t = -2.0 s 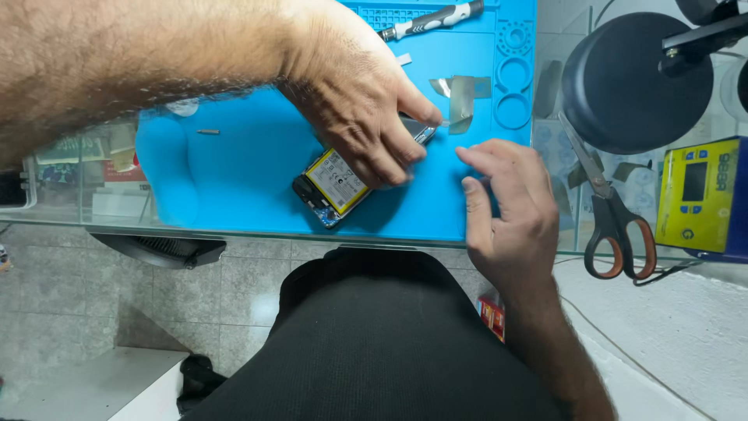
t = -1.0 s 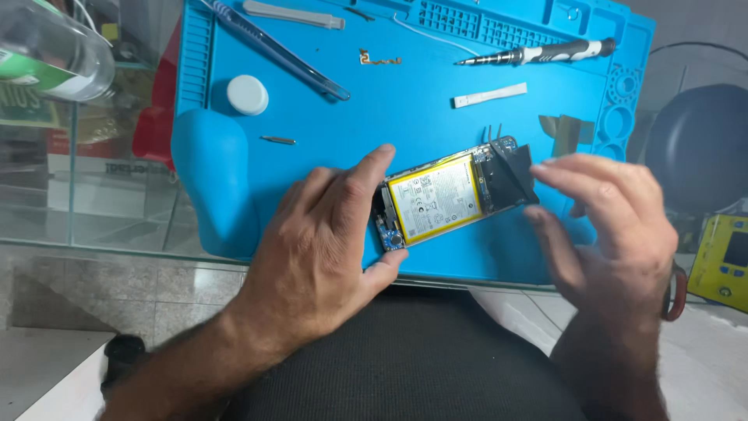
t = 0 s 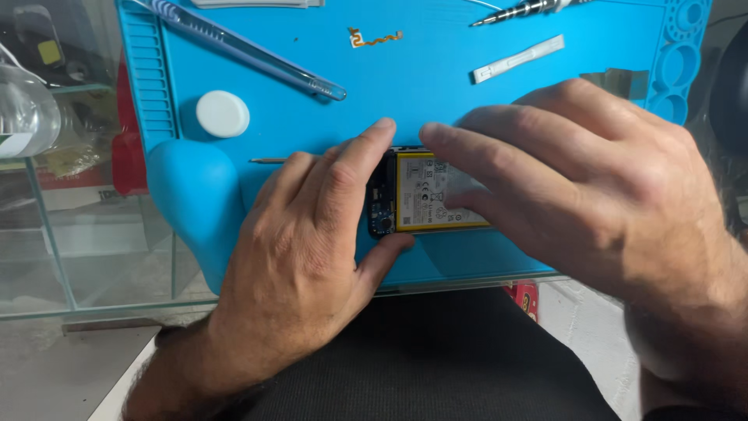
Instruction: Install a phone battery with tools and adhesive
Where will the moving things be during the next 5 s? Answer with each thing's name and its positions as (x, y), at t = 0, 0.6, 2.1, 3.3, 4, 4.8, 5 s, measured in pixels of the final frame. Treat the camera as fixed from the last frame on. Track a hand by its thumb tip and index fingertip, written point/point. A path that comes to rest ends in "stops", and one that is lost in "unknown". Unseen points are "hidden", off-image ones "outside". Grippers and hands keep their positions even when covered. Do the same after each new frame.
thin translucent plastic pry strip: hidden (453, 154) (459, 156) (528, 106) (515, 157) (505, 155) (496, 145)
left hand: (413, 240)/(385, 130) (406, 244)/(379, 136) (414, 248)/(394, 132) (408, 250)/(397, 146) (410, 253)/(392, 130) stops
right hand: (446, 178)/(436, 136) (450, 148)/(458, 136) (454, 148)/(464, 143) (524, 107)/(523, 89) (517, 146)/(538, 147) (499, 150)/(515, 146) (483, 146)/(503, 139)

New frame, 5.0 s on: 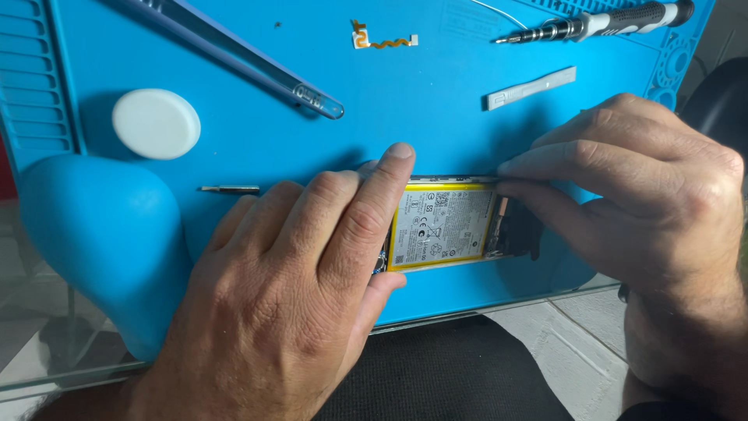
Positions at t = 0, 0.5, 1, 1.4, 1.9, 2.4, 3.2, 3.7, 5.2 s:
opened smartphone with yellow-edged battery: (451, 223) (449, 223) (446, 221) (436, 218) (436, 219) (429, 219) (423, 216) (422, 219) (410, 223)
thin translucent plastic pry strip: (503, 178) (489, 185) (485, 182) (483, 185) (466, 185) (467, 185) (458, 181) (434, 186) (431, 178)
left hand: (396, 289)/(399, 155) (397, 282)/(401, 157) (393, 260)/(402, 161) (407, 250)/(400, 162) (404, 245)/(402, 162) (402, 252)/(397, 162) (390, 234)/(397, 157) (390, 233)/(396, 156) (386, 230)/(395, 137)
right hand: (485, 174)/(510, 171) (481, 176)/(496, 177) (484, 168)/(491, 167) (486, 159)/(488, 181) (455, 172)/(475, 183) (475, 177)/(457, 174) (459, 162)/(465, 176) (436, 176)/(445, 183) (437, 158)/(436, 174)

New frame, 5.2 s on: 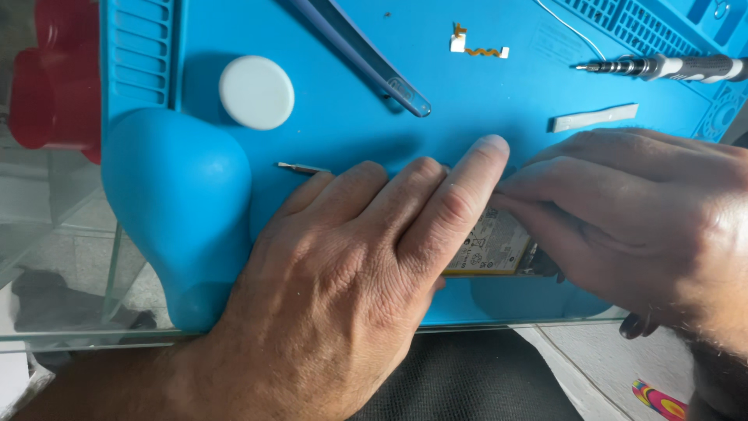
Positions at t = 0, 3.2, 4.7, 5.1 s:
opened smartphone with yellow-edged battery: (489, 235) hidden (503, 221) (503, 221)
left hand: (455, 238)/(494, 149) outside outside (54, 321)/outside
right hand: (506, 174)/(503, 190) (373, 285)/(358, 300) (57, 403)/outside (433, 408)/(441, 398)

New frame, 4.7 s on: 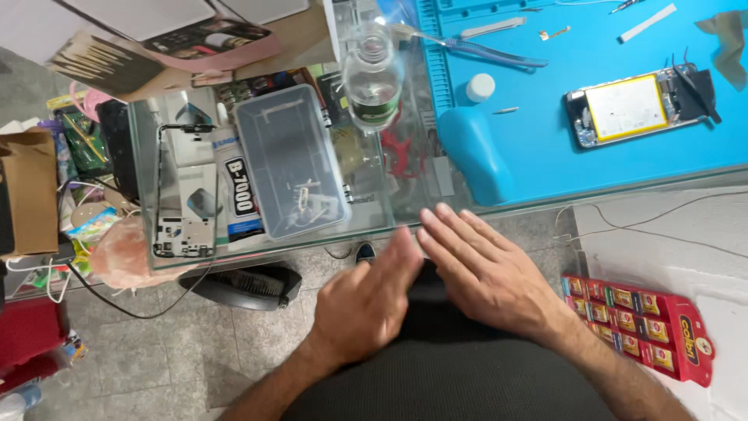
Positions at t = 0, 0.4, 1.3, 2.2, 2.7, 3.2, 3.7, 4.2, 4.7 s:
left hand: (405, 282)/(409, 234) (420, 256)/(416, 227) (516, 288)/(538, 283) (574, 235)/(591, 228) (479, 248)/(507, 246) (434, 289)/(431, 295) (388, 388)/(375, 384) outside outside
right hand: (445, 272)/(422, 241) (674, 247)/(677, 242) (743, 182)/outside outside (662, 186)/(671, 190) (543, 234)/(562, 229) (498, 290)/(497, 287) (527, 352)/(531, 346) (443, 396)/(438, 373)

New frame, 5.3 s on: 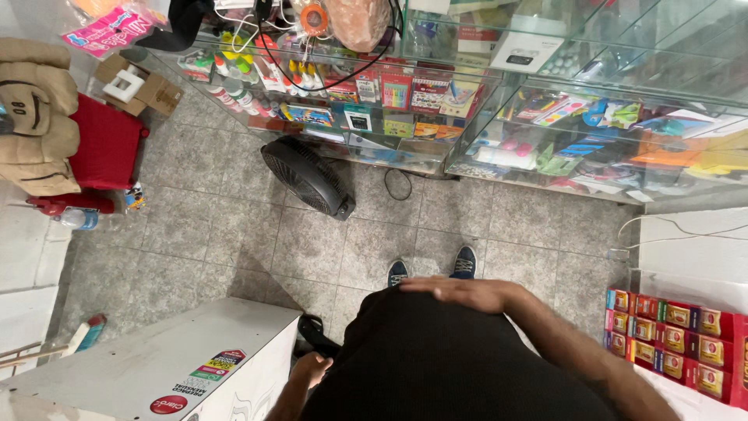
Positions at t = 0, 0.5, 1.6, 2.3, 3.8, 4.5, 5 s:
left hand: (335, 355)/(328, 368) (338, 305)/(329, 318) outside/(726, 121) (723, 150)/(724, 159) outside outside outside
right hand: (438, 293)/(408, 288) (539, 320)/(537, 331) (703, 194)/(664, 141) outside outside outside outside

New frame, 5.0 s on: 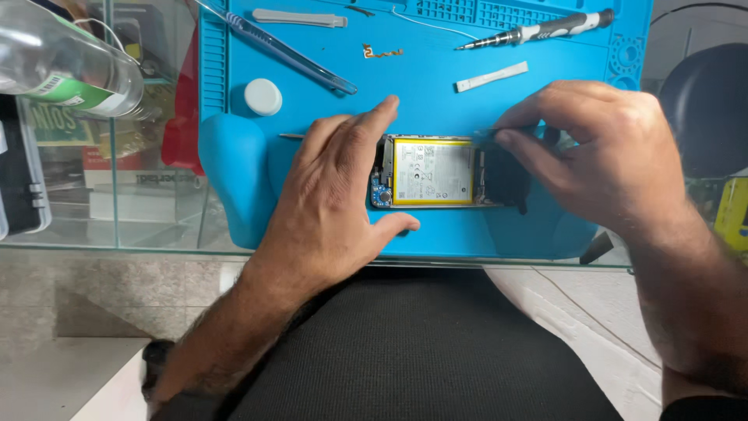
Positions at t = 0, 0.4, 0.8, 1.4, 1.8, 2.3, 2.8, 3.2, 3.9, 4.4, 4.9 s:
thin translucent plastic pry strip: (489, 138) (469, 152) (470, 154) (477, 154) (477, 152) (467, 153) (468, 153) (461, 153) (451, 152) (446, 152) (441, 151)
left hand: (418, 229)/(390, 105) (405, 220)/(387, 105) (403, 223)/(385, 106) (402, 220)/(383, 105) (405, 219)/(381, 105) (404, 220)/(384, 105) (409, 220)/(384, 105) (412, 223)/(384, 106) (410, 212)/(383, 106) stops
right hand: (502, 130)/(506, 132) (470, 130)/(481, 132) (472, 127)/(482, 130) (471, 132)/(481, 132) (471, 127)/(478, 131) (450, 129)/(454, 137) (440, 134)/(449, 136) (437, 131)/(443, 134) (420, 130)/(425, 133) stops

